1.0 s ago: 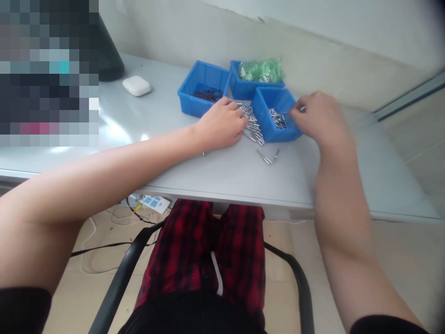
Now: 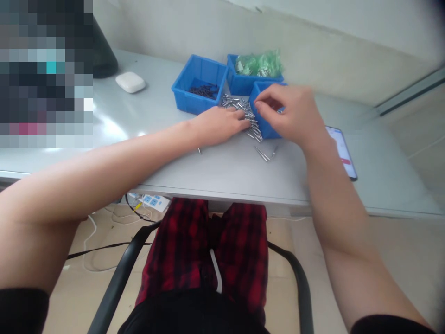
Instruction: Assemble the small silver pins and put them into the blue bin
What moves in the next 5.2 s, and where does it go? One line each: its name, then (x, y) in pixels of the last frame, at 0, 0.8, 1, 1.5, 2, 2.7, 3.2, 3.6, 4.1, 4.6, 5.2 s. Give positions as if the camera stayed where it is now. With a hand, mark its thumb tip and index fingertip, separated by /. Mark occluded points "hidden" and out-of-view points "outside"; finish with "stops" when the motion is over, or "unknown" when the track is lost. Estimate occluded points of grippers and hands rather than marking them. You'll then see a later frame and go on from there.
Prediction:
small silver pin: hidden hidden hidden hidden hidden hidden (252, 108) (252, 106) (253, 101) stops
left hand: (235, 126)/(245, 128) (238, 124)/(244, 129) (236, 123)/(247, 124) (240, 120)/(255, 116) (248, 118)/(260, 116) (244, 111)/(254, 113) (248, 112)/(258, 105) (258, 111)/(256, 110) (256, 100)/(254, 107) (258, 101)/(255, 109) (251, 111)/(252, 116)
right hand: (255, 108)/(254, 115) (253, 107)/(256, 114) (255, 108)/(257, 113) (260, 105)/(255, 101) (254, 107)/(254, 116) (251, 110)/(253, 115) (249, 105)/(252, 110) (249, 101)/(257, 101) (256, 92)/(258, 102) (251, 105)/(255, 108) (252, 101)/(257, 103)

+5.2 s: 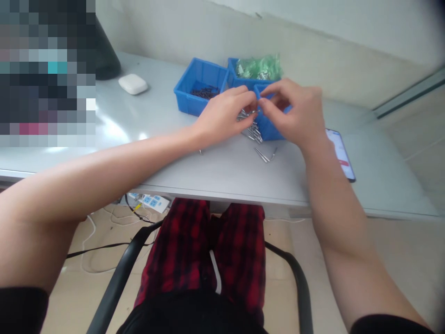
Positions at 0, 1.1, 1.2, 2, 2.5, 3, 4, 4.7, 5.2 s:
left hand: (251, 111)/(253, 116) (258, 105)/(254, 109) (256, 105)/(254, 109) (252, 111)/(249, 116) (259, 101)/(252, 110) (256, 104)/(253, 110) (250, 110)/(254, 110) (253, 109)/(252, 111) (248, 113)/(252, 114)
right hand: (252, 101)/(257, 104) (251, 107)/(251, 108) (254, 104)/(252, 107) (255, 103)/(253, 106) (254, 101)/(256, 101) (251, 105)/(261, 109) (253, 106)/(260, 108) (256, 107)/(260, 110) (263, 113)/(258, 112)

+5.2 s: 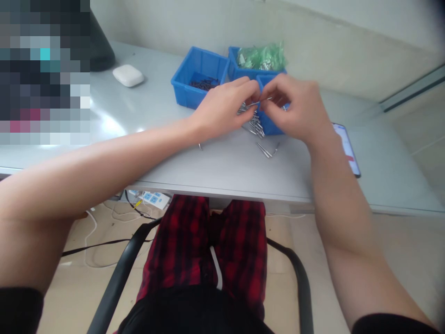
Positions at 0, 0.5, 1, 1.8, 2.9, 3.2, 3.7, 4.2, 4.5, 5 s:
small silver pin: (255, 104) (256, 107) (256, 108) hidden hidden hidden (254, 89) (263, 89) stops
left hand: (249, 107)/(253, 108) (246, 110)/(252, 111) (245, 111)/(252, 111) (249, 117)/(250, 123) (242, 121)/(247, 129) (245, 105)/(259, 110) (256, 90)/(256, 94) (259, 92)/(258, 98) (256, 91)/(253, 101) (257, 103)/(256, 109)
right hand: (264, 107)/(260, 106) (265, 109)/(259, 108) (266, 111)/(259, 110) (262, 110)/(261, 110) (259, 104)/(257, 105) (256, 106)/(253, 106) (259, 89)/(255, 102) (254, 96)/(263, 114) (251, 99)/(257, 107) (253, 92)/(262, 105)

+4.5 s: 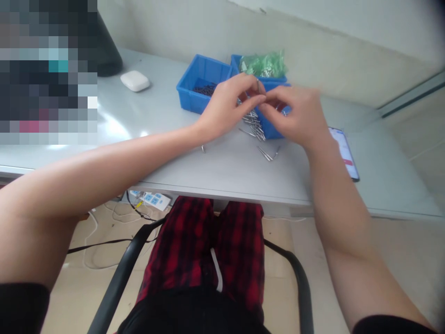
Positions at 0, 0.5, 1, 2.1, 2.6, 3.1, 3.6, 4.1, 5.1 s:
small silver pin: (264, 96) (262, 97) hidden (261, 95) (257, 92) (289, 78) hidden hidden hidden
left hand: (257, 97)/(254, 106) (257, 108)/(256, 114) (258, 115)/(255, 118) (261, 96)/(250, 103) (267, 92)/(259, 103) (255, 107)/(259, 104) (251, 123)/(260, 122) (251, 118)/(257, 120) (240, 130)/(244, 131)
right hand: (252, 105)/(257, 112) (254, 99)/(262, 110) (256, 101)/(259, 104) (258, 102)/(252, 97) (259, 97)/(259, 103) (301, 75)/(299, 84) (279, 116)/(282, 120) (276, 109)/(274, 111) (267, 105)/(264, 109)

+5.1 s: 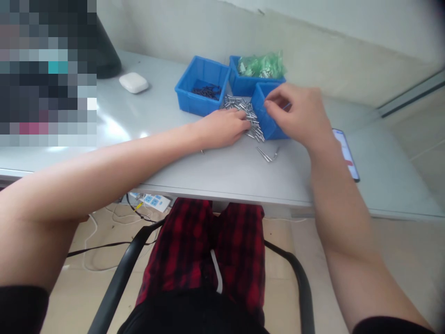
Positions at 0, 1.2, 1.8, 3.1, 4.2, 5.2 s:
small silver pin: hidden hidden (257, 95) (256, 103) (254, 104) (256, 108)
left hand: (239, 129)/(243, 130) (246, 111)/(255, 116) (252, 100)/(260, 100) (252, 105)/(253, 111) (255, 105)/(255, 111) (257, 111)/(255, 117)
right hand: (267, 104)/(263, 108) (263, 107)/(257, 107) (262, 104)/(256, 113) (251, 112)/(254, 117) (263, 99)/(262, 108) (261, 103)/(259, 113)

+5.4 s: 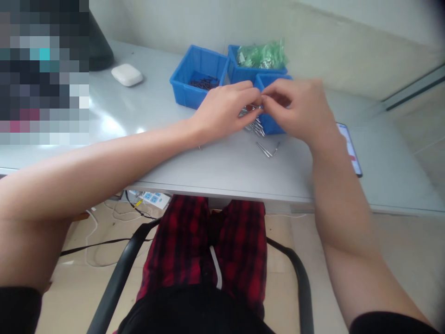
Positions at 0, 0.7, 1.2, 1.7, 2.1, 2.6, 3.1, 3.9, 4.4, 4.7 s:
small silver pin: (256, 105) hidden hidden hidden hidden hidden hidden hidden (253, 104) (257, 96)
left hand: (259, 108)/(254, 116) (258, 117)/(258, 119) (254, 119)/(253, 122) (250, 124)/(251, 129) (246, 126)/(249, 129) (247, 125)/(250, 131) (254, 124)/(251, 130) (252, 112)/(247, 121) (256, 103)/(254, 113) (256, 101)/(254, 109)
right hand: (259, 98)/(260, 108) (263, 103)/(258, 110) (263, 105)/(258, 112) (260, 105)/(255, 112) (259, 107)/(254, 110) (260, 108)/(255, 113) (257, 99)/(252, 109) (255, 107)/(251, 108) (262, 100)/(259, 103) (258, 98)/(259, 102)

